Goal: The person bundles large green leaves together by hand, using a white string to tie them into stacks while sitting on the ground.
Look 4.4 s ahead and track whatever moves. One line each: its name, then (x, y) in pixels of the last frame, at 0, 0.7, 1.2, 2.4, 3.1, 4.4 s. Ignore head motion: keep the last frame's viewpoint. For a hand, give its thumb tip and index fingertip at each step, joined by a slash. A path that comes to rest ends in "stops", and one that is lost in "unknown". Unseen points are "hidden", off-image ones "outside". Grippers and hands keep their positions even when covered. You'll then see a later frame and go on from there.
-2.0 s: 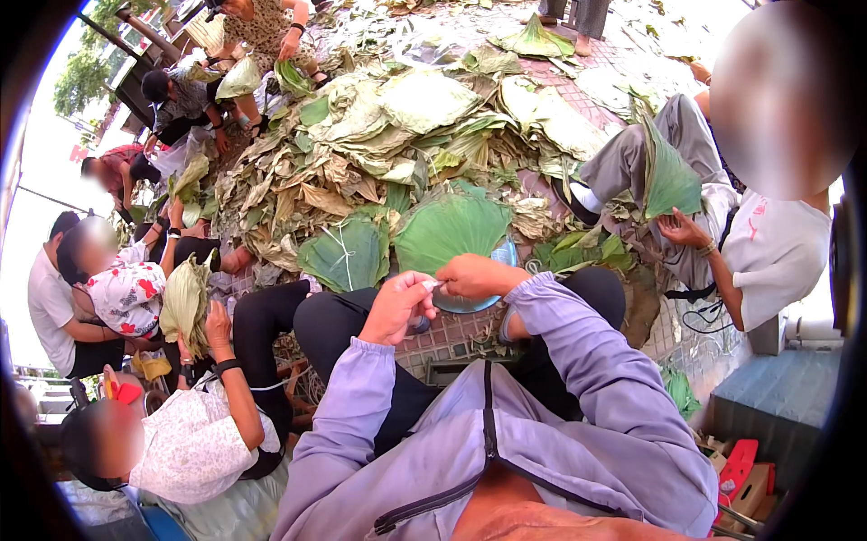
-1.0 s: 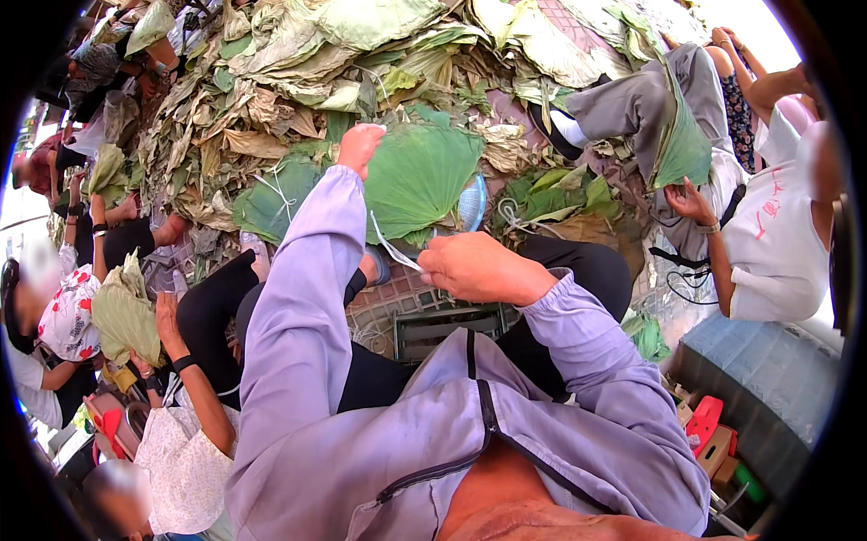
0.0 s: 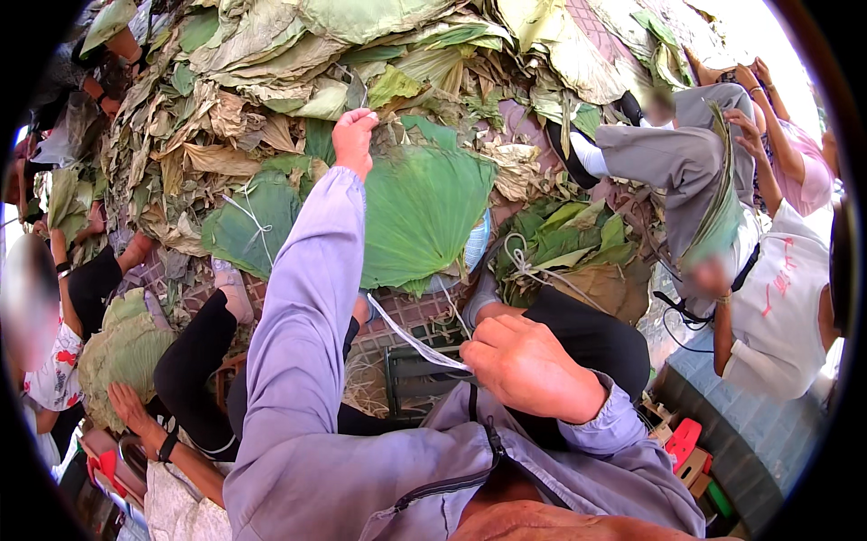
white string: (410, 339) (415, 263) (446, 167) (400, 224) (422, 230) (416, 240)
left hand: (375, 114)/(369, 109) (382, 156)/(384, 149) (445, 258)/(453, 251) (429, 261)/(429, 252) (428, 257)/(427, 250) (382, 220)/(390, 235)
right hand: (484, 366)/(489, 363) (467, 304)/(479, 294) (461, 243)/(460, 245) (452, 272)/(448, 272) (436, 251)/(430, 249) (445, 271)/(445, 272)

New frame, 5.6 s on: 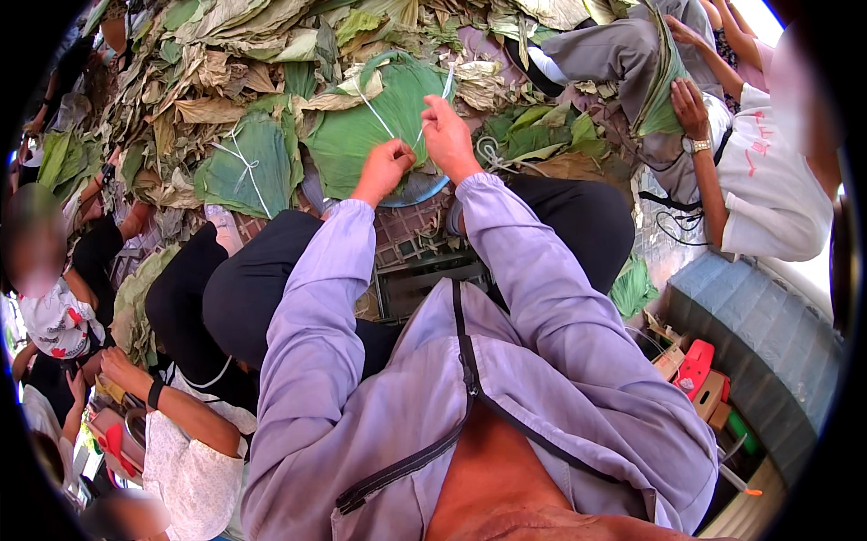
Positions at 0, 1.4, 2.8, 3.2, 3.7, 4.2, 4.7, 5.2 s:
white string: (396, 137) (384, 128) (381, 126) (394, 142) (399, 148) (401, 146) (381, 137) (382, 117)
left hand: (412, 160)/(409, 160) (403, 156)/(401, 149) (402, 146)/(398, 142) (391, 139)/(386, 137) (379, 174)/(380, 191) (388, 165)/(389, 170) (370, 158)/(371, 156) (379, 141)/(373, 136)
right hand: (424, 129)/(420, 108) (407, 158)/(405, 154) (406, 151)/(408, 147) (416, 155)/(417, 155) (425, 97)/(426, 100) (493, 95)/(497, 94) (479, 106)/(484, 99) (478, 107)/(486, 99)

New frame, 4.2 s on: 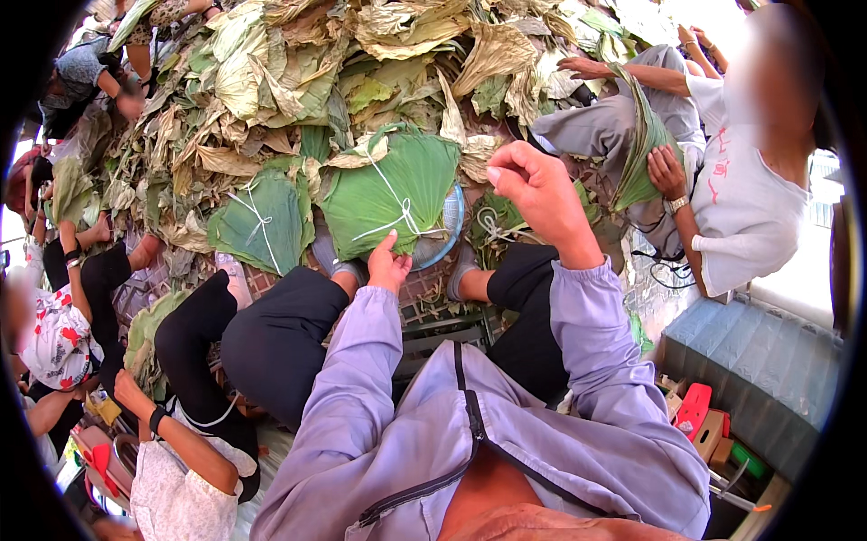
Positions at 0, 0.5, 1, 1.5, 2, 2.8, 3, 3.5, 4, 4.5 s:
stack of large green leaves: (390, 192) (385, 186) (380, 181) (308, 187) (172, 228) (165, 235) (214, 222) (254, 252) stops
white string: (405, 212) (388, 203) (389, 185) (331, 164) (183, 208) (174, 212) (227, 224) (264, 241) stops
left hand: (393, 231)/(394, 236) (377, 224)/(377, 221) (387, 209)/(381, 203) (326, 194)/(319, 184) (184, 236)/(182, 228) (176, 238)/(174, 231) (233, 256)/(241, 251) (346, 358)/(339, 353) (352, 372)/(349, 369) (364, 392)/(360, 387)
right hand: (493, 176)/(497, 174) (481, 186)/(486, 179) (480, 186)/(487, 179) (501, 154)/(505, 150) (585, 186)/(588, 183) (571, 179)/(571, 180) (559, 179)/(560, 181) (540, 183)/(543, 183) (554, 185)/(557, 185) (561, 174)/(562, 172)

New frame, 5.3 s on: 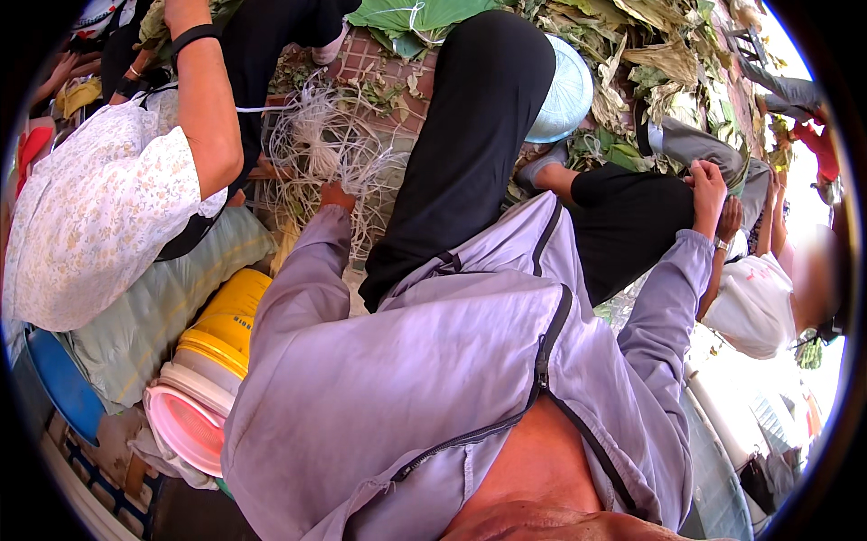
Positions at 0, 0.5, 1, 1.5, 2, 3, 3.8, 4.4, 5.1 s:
white string: hidden hidden hidden (393, 144) (429, 26) (761, 201) (754, 235) (773, 340) (753, 274)
left hand: (350, 195)/(339, 184) (350, 193)/(338, 183) (362, 185)/(349, 179) (353, 155)/(345, 136) (385, 33)/outside (770, 120)/(771, 95) outside (625, 136)/(624, 157) (605, 59)/(612, 67)
right hand: (695, 160)/(695, 163) (695, 165)/(696, 167) (696, 164)/(696, 168) (693, 159)/(692, 163) (695, 165)/(693, 167) (700, 204)/(694, 185) (669, 264)/(655, 250) (638, 187)/(629, 190) (605, 189)/(595, 190)

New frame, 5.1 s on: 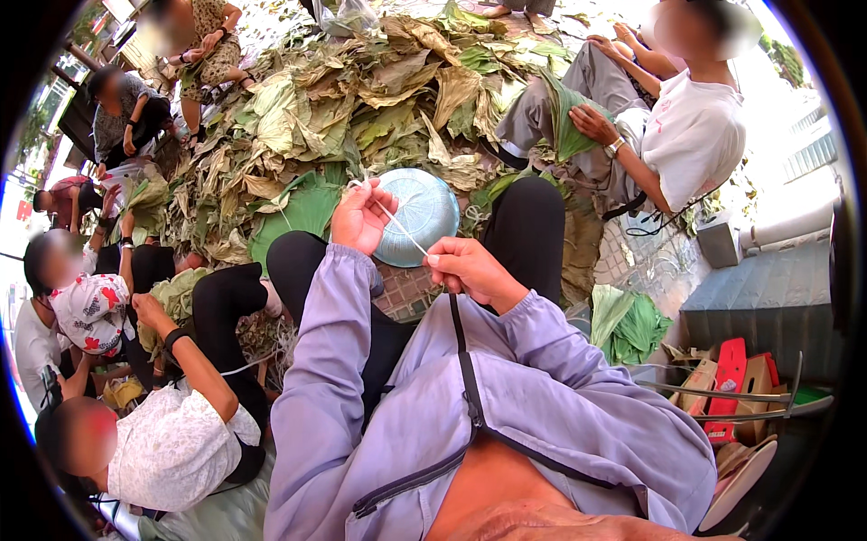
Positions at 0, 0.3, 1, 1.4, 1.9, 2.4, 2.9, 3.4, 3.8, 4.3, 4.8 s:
white string: (398, 225) (391, 215) (362, 170) (339, 130) (360, 123) (377, 158) (362, 150) (362, 150) (362, 150) (363, 166) (381, 188)
light blue plastic basket: (413, 216) (413, 216) (413, 216) (413, 216) (413, 216) (413, 216) (404, 213) (398, 221) stops
left hand: (363, 185)/(374, 182) (333, 166)/(343, 165) (306, 123)/(312, 124) (286, 78)/(291, 77) (333, 110)/(332, 111) (380, 214)/(377, 216) (402, 246)/(401, 236) (391, 245)/(387, 237) (392, 229)/(383, 218) (393, 241)/(391, 227) (414, 255)/(409, 242)
right hand: (432, 260)/(430, 266) (437, 258)/(433, 264) (420, 242)/(416, 247) (403, 223)/(402, 227) (415, 242)/(414, 242) (429, 258)/(427, 258) (440, 241)/(449, 237) (431, 220)/(440, 219) (435, 229)/(444, 228) (430, 239)/(435, 236) (423, 265)/(421, 265)

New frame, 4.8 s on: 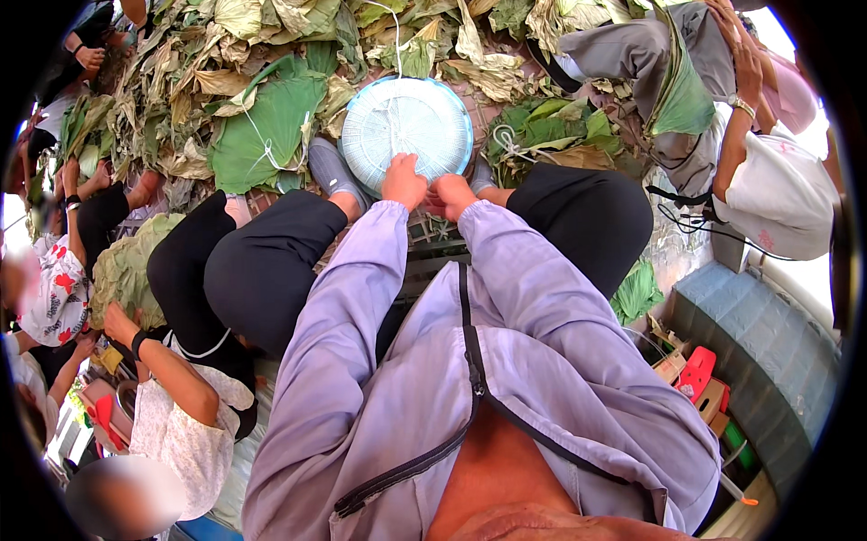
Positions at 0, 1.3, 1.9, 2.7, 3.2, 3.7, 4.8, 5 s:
white string: (394, 122) (401, 145) (393, 126) (425, 69) stops
tangled off-white string: (509, 143) (509, 143) (509, 143) (509, 143) (509, 143) (508, 145) (562, 147) (535, 150)
left hand: (418, 176)/(413, 156) (432, 232)/(434, 238) (423, 242)/(416, 228) (396, 197)/(391, 183) (473, 152)/(480, 125) (401, 160)/(402, 152) (491, 146)/(489, 141) (505, 157)/(509, 142)
right hand: (427, 188)/(425, 186) (421, 174)/(421, 174) (424, 188)/(424, 179) (621, 254)/(610, 240) (579, 181)/(586, 175) (567, 187)/(564, 179) (613, 131)/(613, 130) (622, 129)/(620, 124)

